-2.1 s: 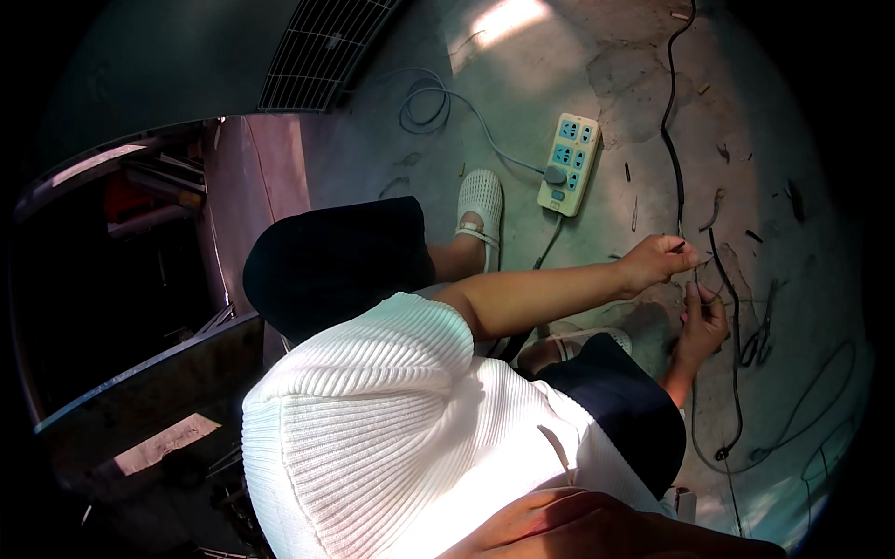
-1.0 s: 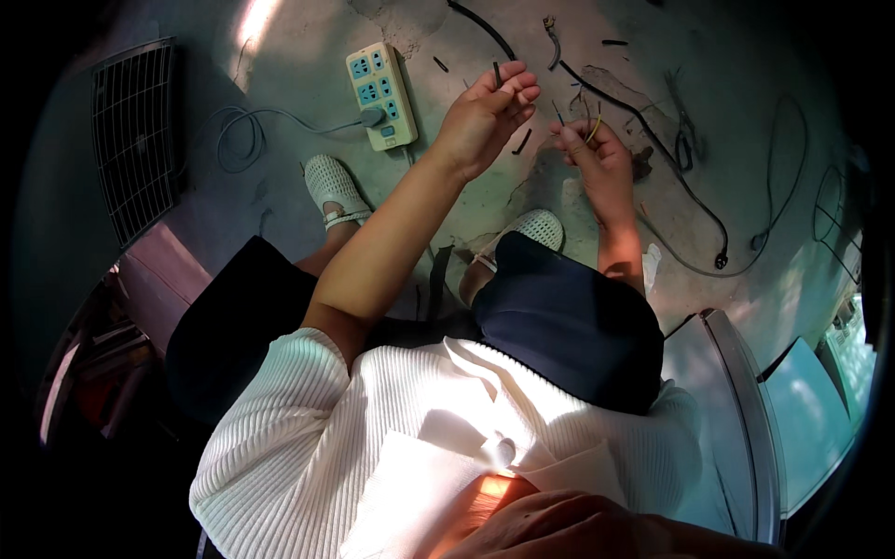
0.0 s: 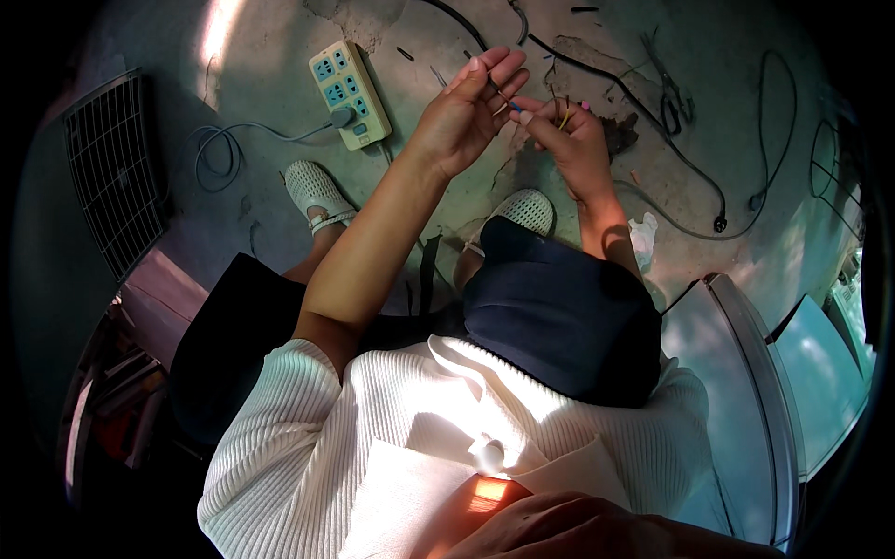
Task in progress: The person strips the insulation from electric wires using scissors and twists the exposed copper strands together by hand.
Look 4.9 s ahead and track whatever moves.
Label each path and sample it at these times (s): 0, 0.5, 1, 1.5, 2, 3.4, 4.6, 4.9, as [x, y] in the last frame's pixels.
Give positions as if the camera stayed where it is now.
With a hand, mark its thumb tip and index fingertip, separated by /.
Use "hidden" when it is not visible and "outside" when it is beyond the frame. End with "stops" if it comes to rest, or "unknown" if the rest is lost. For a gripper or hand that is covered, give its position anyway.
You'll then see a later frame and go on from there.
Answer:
short black heat-shrink tube: [485, 78] [490, 73] [495, 73] [506, 79] [500, 85] [538, 105] [427, 42] [493, 45]
left hand: [474, 58]/[502, 50] [486, 61]/[513, 54] [493, 62]/[520, 54] [523, 85]/[532, 78] [512, 90]/[512, 80] [538, 120]/[531, 111] [445, 37]/[441, 32] [486, 60]/[495, 55]
right hand: [523, 118]/[527, 123] [525, 115]/[533, 125] [525, 111]/[525, 110] [534, 102]/[533, 103] [534, 120]/[535, 111] [550, 123]/[549, 111] [557, 107]/[564, 95] [667, 107]/[682, 97]

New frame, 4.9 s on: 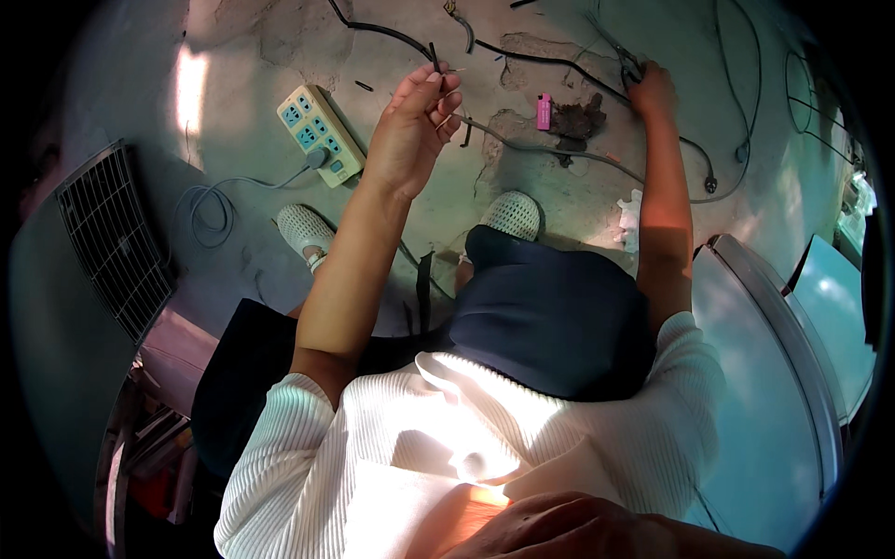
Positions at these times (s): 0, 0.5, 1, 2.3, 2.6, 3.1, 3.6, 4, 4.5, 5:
short black heat-shrink tube: [435, 61] [456, 71] [471, 80] [475, 86] [474, 86] [381, 95] [369, 94] [403, 91] [415, 91] [418, 91]
gray cable with stripped wires: [615, 165] [615, 165] [615, 165] [615, 165] [615, 165] [615, 165] [646, 185] [639, 180] stops
dark-handled scissors: [624, 56] [586, 94] [510, 132] [515, 139] [540, 124] [568, 57] stops
left hand: [431, 77]/[440, 71] [440, 79]/[449, 85] [457, 90]/[461, 93] [461, 93]/[471, 88] [461, 89]/[470, 86] [373, 102]/[388, 92] [378, 101]/[381, 100] [408, 90]/[418, 90] [418, 92]/[432, 93] [422, 92]/[436, 94]
right hand: [631, 79]/[643, 65] [570, 109]/[568, 93] [523, 169]/[511, 169] [506, 167]/[517, 171] [523, 138]/[528, 144] [522, 98]/[532, 84] [457, 112]/[465, 110] [470, 104]/[469, 105] [469, 105]/[478, 117] [472, 105]/[482, 119]

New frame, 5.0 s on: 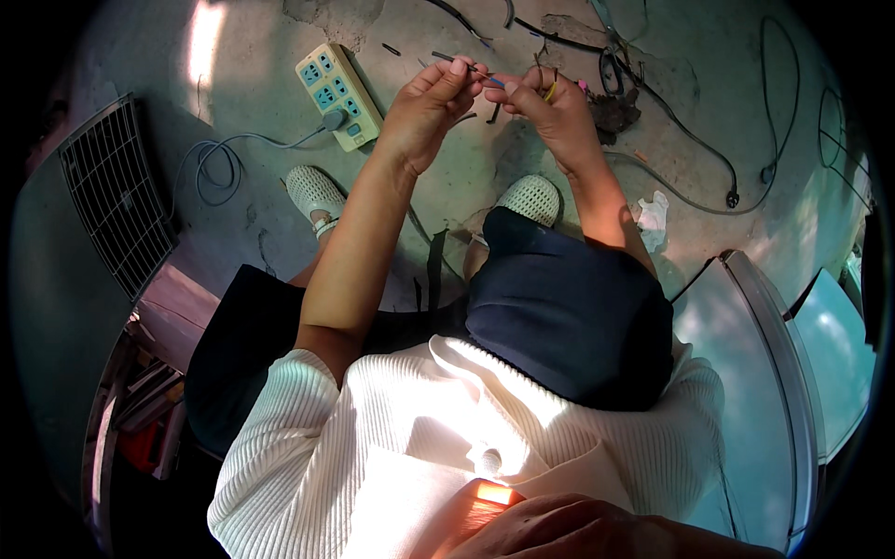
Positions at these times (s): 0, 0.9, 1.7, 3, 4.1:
short black heat-shrink tube: [452, 60] [465, 63] [487, 73] hidden hidden
gray cable with stripped wires: [682, 200] [685, 205] [685, 203] [689, 216] [771, 269]
black appliance power cord: [452, 11] [452, 11] [452, 11] outside outside
left hand: [456, 62]/[470, 66] [475, 67]/[484, 75] [506, 91]/[504, 90] [473, 37]/[480, 29] [543, 53]/[547, 41]
right hand: [509, 82]/[518, 98] [510, 87]/[508, 94] [516, 98]/[519, 86] [524, 65]/[525, 61] [545, 68]/[555, 54]

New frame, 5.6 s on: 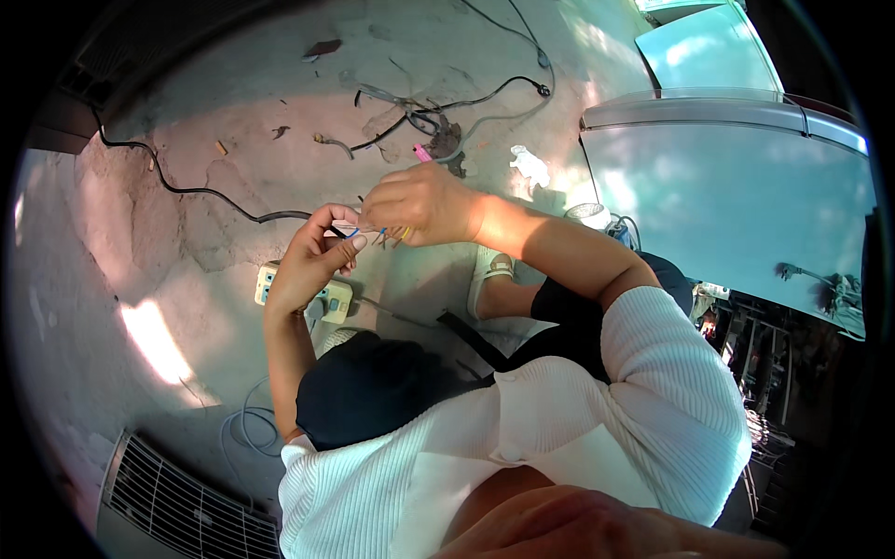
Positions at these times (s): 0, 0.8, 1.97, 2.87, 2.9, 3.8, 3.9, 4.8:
gray cable with stripped wires: [482, 120] [511, 135] [500, 150] [497, 149] stops
black appliance power cord: [255, 218] [276, 196] [264, 223] stops
left hand: [362, 235]/[359, 231] [371, 218]/[373, 214] [365, 195]/[367, 188] [363, 194]/[364, 189] [364, 194]/[364, 189] [354, 194]/[352, 190] [355, 197]/[351, 191] [362, 199]/[359, 190]
right hand: [387, 220]/[373, 221] [397, 214]/[393, 211] [394, 188]/[383, 192] [377, 198]/[371, 185] [376, 197]/[369, 186] [376, 189]/[374, 184] [375, 190]/[373, 183] [371, 190]/[366, 182]

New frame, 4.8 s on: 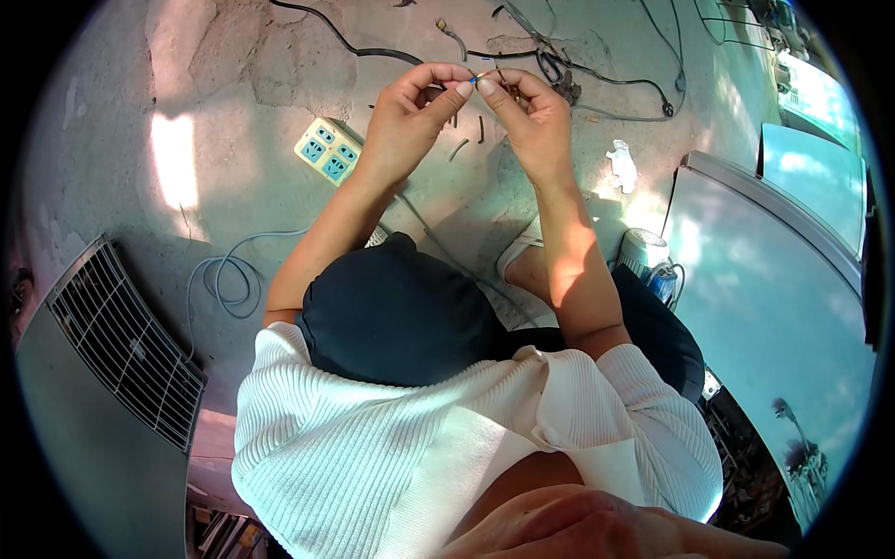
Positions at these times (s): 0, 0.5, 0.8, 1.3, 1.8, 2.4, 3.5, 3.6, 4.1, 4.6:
black appliance power cord: [358, 52] [359, 51] [361, 51] [357, 57] [350, 67] [386, 48] [378, 59] [377, 60] [390, 57] [387, 58]
left hand: [470, 88]/[471, 79] [465, 87]/[466, 86] [465, 85]/[469, 86] [466, 89]/[471, 93] [456, 105]/[458, 107] [445, 108]/[459, 103] [449, 122]/[442, 117] [447, 121]/[440, 116] [446, 111]/[450, 117] [447, 109]/[449, 110]
right hand: [483, 85]/[481, 77] [480, 92]/[480, 81] [482, 92]/[480, 78] [484, 98]/[485, 88] [488, 108]/[482, 103] [482, 108]/[482, 103] [464, 114]/[464, 110] [463, 115]/[464, 111] [464, 113]/[465, 105] [465, 113]/[466, 104]

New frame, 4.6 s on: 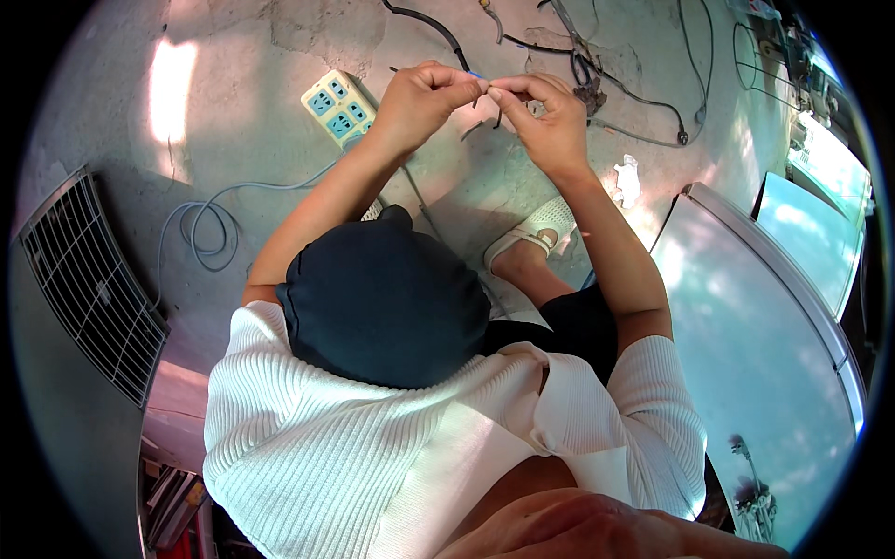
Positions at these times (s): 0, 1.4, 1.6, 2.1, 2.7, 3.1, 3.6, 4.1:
gray cable with stripped wires: [640, 138] [640, 138] [639, 137] [633, 138] [628, 141] stops
black appliance power cord: [428, 21] [423, 24] [428, 25] [411, 28] [386, 30] [398, 30] [415, 27] [418, 29]
left hand: [479, 87]/[479, 89] [456, 84]/[447, 96] [467, 91]/[447, 102] [443, 98]/[430, 92] [415, 105]/[413, 100] [417, 106]/[409, 108] [418, 97]/[408, 100] [413, 97]/[406, 95]
right hand: [496, 95]/[498, 87] [492, 105]/[471, 98] [492, 111]/[469, 104] [450, 85]/[447, 98] [411, 84]/[407, 90] [417, 92]/[411, 92] [418, 83]/[415, 81] [420, 85]/[417, 84]

